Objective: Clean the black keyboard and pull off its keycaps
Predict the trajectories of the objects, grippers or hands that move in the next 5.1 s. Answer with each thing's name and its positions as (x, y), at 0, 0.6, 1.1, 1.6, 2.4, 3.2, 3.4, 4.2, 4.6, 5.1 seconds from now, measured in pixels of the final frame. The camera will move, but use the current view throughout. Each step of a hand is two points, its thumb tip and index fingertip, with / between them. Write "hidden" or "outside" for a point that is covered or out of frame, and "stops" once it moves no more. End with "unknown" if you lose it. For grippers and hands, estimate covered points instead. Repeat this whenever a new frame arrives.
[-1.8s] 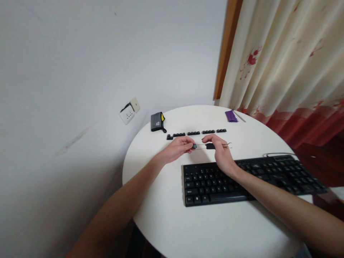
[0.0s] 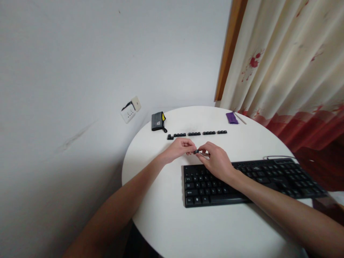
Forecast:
wire keycap puller with black handle: (205, 153) (191, 139) (180, 139) (179, 138) (178, 136) (177, 136) (178, 136) (201, 125) (221, 142) (218, 146)
black keycap: (196, 152) (186, 141) (177, 141) (176, 141) stops
left hand: (197, 148)/(195, 150) (160, 121)/(163, 127) (160, 122)/(162, 127) (159, 121)/(162, 127) (160, 122)/(163, 127) (161, 122)/(163, 127) (161, 122)/(164, 128) (163, 124)/(165, 128) (170, 142)/(164, 136) (171, 141)/(164, 136)
right hand: (198, 154)/(198, 154) (187, 142)/(189, 143) (179, 144)/(181, 143) (179, 143)/(181, 142) (178, 140)/(179, 138) (178, 140)/(179, 138) (178, 140)/(179, 138) (193, 123)/(192, 130) (211, 137)/(210, 148) (209, 144)/(206, 152)

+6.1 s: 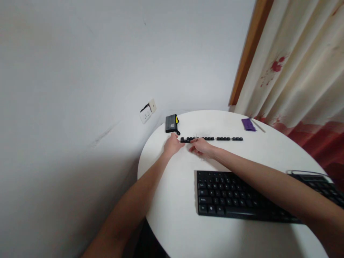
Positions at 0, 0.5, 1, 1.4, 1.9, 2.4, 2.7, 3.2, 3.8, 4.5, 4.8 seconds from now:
wire keycap puller with black handle: (197, 144) (198, 144) (198, 143) (198, 143) (198, 143) (216, 137) (224, 159) (227, 168) (225, 168) (227, 169) (230, 166)
left hand: (184, 144)/(178, 138) (183, 144)/(178, 138) (182, 143)/(178, 138) (183, 143)/(178, 138) (182, 143)/(179, 138) (182, 135)/(183, 132) (201, 144)/(202, 143) (210, 155)/(212, 157) (209, 154)/(211, 156) (210, 154)/(211, 156) (212, 156)/(213, 158)
right hand: (191, 145)/(188, 143) (191, 145)/(189, 143) (191, 145)/(189, 142) (191, 146)/(188, 142) (191, 146)/(189, 142) (213, 125)/(207, 136) (221, 152)/(218, 161) (222, 167)/(222, 174) (220, 169)/(221, 176) (221, 171)/(220, 175) (223, 166)/(222, 171)

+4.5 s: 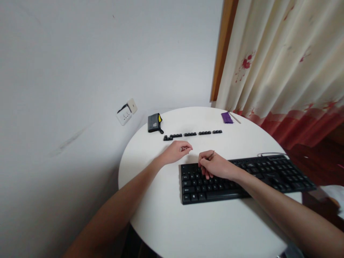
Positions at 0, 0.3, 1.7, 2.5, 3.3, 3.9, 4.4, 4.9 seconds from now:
wire keycap puller with black handle: (206, 161) (209, 158) (209, 151) (210, 151) (207, 150) (182, 138) (180, 137) (179, 136)
black keycap: hidden (200, 167) (196, 150) (199, 154) (197, 150) (177, 143) (177, 141) (175, 139)
left hand: (191, 149)/(193, 151) (193, 151)/(194, 153) (198, 155)/(197, 149) (200, 158)/(197, 152) (197, 149)/(195, 148) (150, 123)/(156, 127) stops
right hand: (201, 164)/(200, 167) (203, 159)/(202, 163) (203, 148)/(201, 152) (205, 150)/(197, 146) (199, 153)/(198, 151) (180, 145)/(180, 144) (179, 143)/(180, 143) (178, 141)/(179, 140)

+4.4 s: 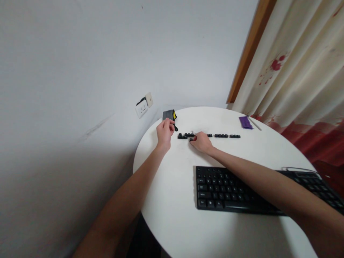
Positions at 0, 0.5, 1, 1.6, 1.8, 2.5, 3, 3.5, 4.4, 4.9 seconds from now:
wire keycap puller with black handle: (195, 136) (193, 135) (193, 135) (195, 133) (211, 123) (231, 164) (231, 163) (228, 167) (230, 166) (233, 165)
left hand: (169, 118)/(174, 123) (170, 118)/(174, 124) (171, 118)/(175, 124) (171, 119)/(175, 124) (174, 120)/(177, 125) (210, 148)/(210, 156) (211, 149)/(212, 156) (212, 153)/(213, 158) (211, 167)/(215, 170) (212, 168)/(216, 169)
right hand: (192, 142)/(194, 143) (192, 140)/(192, 139) (192, 140)/(192, 138) (193, 137)/(193, 138) (204, 121)/(201, 131) (226, 157)/(224, 165) (225, 161)/(225, 171) (222, 165)/(226, 175) (223, 166)/(226, 172) (226, 173)/(228, 171)

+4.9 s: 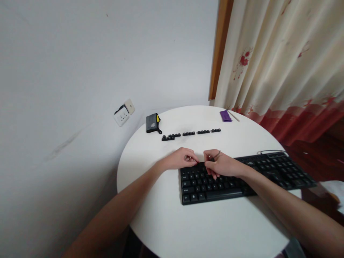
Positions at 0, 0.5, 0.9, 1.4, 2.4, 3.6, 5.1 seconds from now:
wire keycap puller with black handle: (212, 158) (213, 156) (214, 151) (213, 153) (213, 151) (216, 150) (219, 148)
black keycap: (202, 171) (202, 169) (199, 155) (197, 154) stops
left hand: (195, 164)/(199, 165) (196, 165)/(198, 165) (195, 152)/(199, 151) (199, 158)/(200, 154) (198, 155)/(200, 152) (197, 152)/(199, 149) (199, 154)/(201, 151)
right hand: (206, 167)/(207, 165) (206, 164)/(208, 163) (204, 151)/(208, 154) (202, 150)/(205, 154) (203, 149)/(206, 153) (204, 146)/(208, 151) (211, 141)/(208, 149)

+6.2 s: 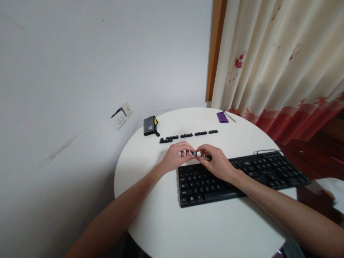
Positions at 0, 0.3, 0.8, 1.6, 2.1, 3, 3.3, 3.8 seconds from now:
wire keycap puller with black handle: (206, 156) (206, 157) (205, 156) (185, 142) (179, 141) (178, 138) stops
black keycap: (195, 153) (195, 154) (195, 154) (181, 143) (176, 144) (175, 141) stops
left hand: (196, 158)/(196, 153) (196, 158)/(196, 153) (196, 158)/(196, 153) (146, 126)/(156, 131) (145, 126)/(155, 132) (147, 126)/(157, 133) stops
right hand: (198, 157)/(196, 154) (199, 158)/(197, 154) (199, 158)/(197, 155) (182, 146)/(183, 145) (177, 145)/(179, 144) (178, 142)/(179, 142) stops

